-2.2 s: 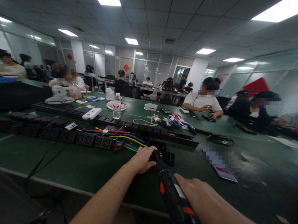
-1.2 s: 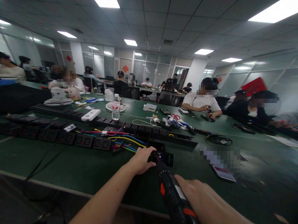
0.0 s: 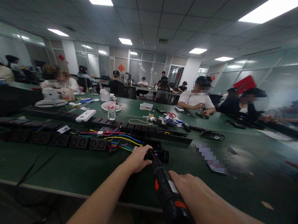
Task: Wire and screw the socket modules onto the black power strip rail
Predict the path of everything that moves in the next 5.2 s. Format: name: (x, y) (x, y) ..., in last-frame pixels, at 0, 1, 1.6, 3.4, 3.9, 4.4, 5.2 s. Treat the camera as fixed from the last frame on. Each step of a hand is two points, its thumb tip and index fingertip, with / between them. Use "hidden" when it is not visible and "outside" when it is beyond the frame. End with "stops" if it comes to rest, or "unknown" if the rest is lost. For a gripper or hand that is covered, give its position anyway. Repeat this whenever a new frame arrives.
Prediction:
black and orange cordless drill: (168, 192) (167, 193) (166, 193) (166, 193) (182, 185) (192, 180) (190, 170)
black socket module: (160, 156) (160, 156) (160, 156) (160, 156) (158, 157) (158, 157) (148, 157)
right hand: (178, 217)/(167, 186) (175, 217)/(167, 187) (176, 216)/(167, 186) (175, 213)/(166, 195) unknown

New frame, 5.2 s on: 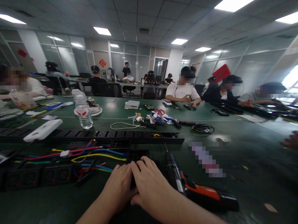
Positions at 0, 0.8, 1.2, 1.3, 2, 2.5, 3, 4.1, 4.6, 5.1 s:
black socket module: (133, 177) (138, 179) (136, 180) (136, 179) (135, 181) (138, 180) (140, 182) (138, 179) (137, 180) (135, 180)
left hand: (139, 184)/(137, 172) (130, 173)/(134, 172) (128, 173)/(131, 174) (127, 173)/(129, 173) (130, 174)/(130, 178) (131, 172)/(132, 179) (130, 176)/(133, 176) (130, 173)/(135, 175) (130, 170)/(133, 175) (128, 169)/(131, 173)
right hand: (135, 205)/(132, 166) (139, 190)/(137, 172) (137, 192)/(136, 172) (138, 192)/(137, 173) (134, 193)/(135, 175) (138, 189)/(137, 177) (143, 189)/(136, 175) (138, 185)/(134, 176) (137, 183)/(133, 172) (135, 183)/(129, 170)

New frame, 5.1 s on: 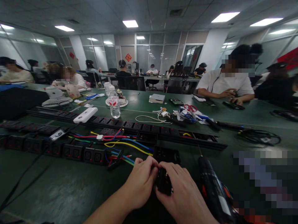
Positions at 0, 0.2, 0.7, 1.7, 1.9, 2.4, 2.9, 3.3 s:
black socket module: (163, 181) (164, 181) (164, 181) (170, 184) (172, 184) (171, 182) (177, 186) (179, 177)
blue and green wires with ring terminals: (129, 160) (129, 160) (129, 160) (129, 160) (129, 160) (131, 158) (141, 160) (141, 160)
left hand: (156, 167)/(159, 172) (156, 167)/(158, 174) (156, 166)/(158, 173) (165, 181)/(166, 174) (165, 181)/(164, 177) (161, 170)/(163, 171) (156, 182)/(160, 178) (166, 198)/(169, 186)
right hand: (163, 184)/(157, 168) (163, 185)/(159, 170) (159, 187)/(159, 169) (170, 202)/(167, 174) (169, 207)/(171, 170) (176, 183)/(174, 188) (192, 198)/(173, 177) (194, 189)/(176, 166)

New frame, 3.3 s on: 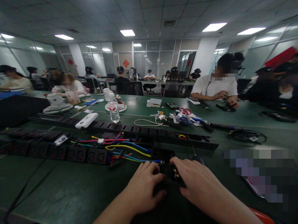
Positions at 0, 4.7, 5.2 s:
black socket module: (175, 174) (187, 188) (187, 188)
right hand: (187, 184)/(171, 164) (144, 191)/(149, 171) (143, 190)/(149, 172)

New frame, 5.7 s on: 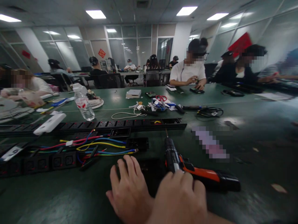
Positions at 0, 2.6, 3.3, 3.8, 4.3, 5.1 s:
black socket module: (151, 169) (143, 166) (146, 158) (146, 158) (144, 160) (136, 160)
blue and green wires with ring terminals: (116, 152) (116, 152) (103, 153) (100, 154) stops
left hand: (198, 188)/(194, 176) (119, 168)/(120, 161) (129, 153)/(130, 156) (129, 152)/(129, 157) (130, 154)/(129, 159) (126, 157)/(130, 156)
right hand: (108, 190)/(113, 167) (147, 171)/(142, 152) (149, 166)/(144, 149) (152, 164)/(145, 148) (147, 168)/(140, 151) (138, 172)/(132, 153)

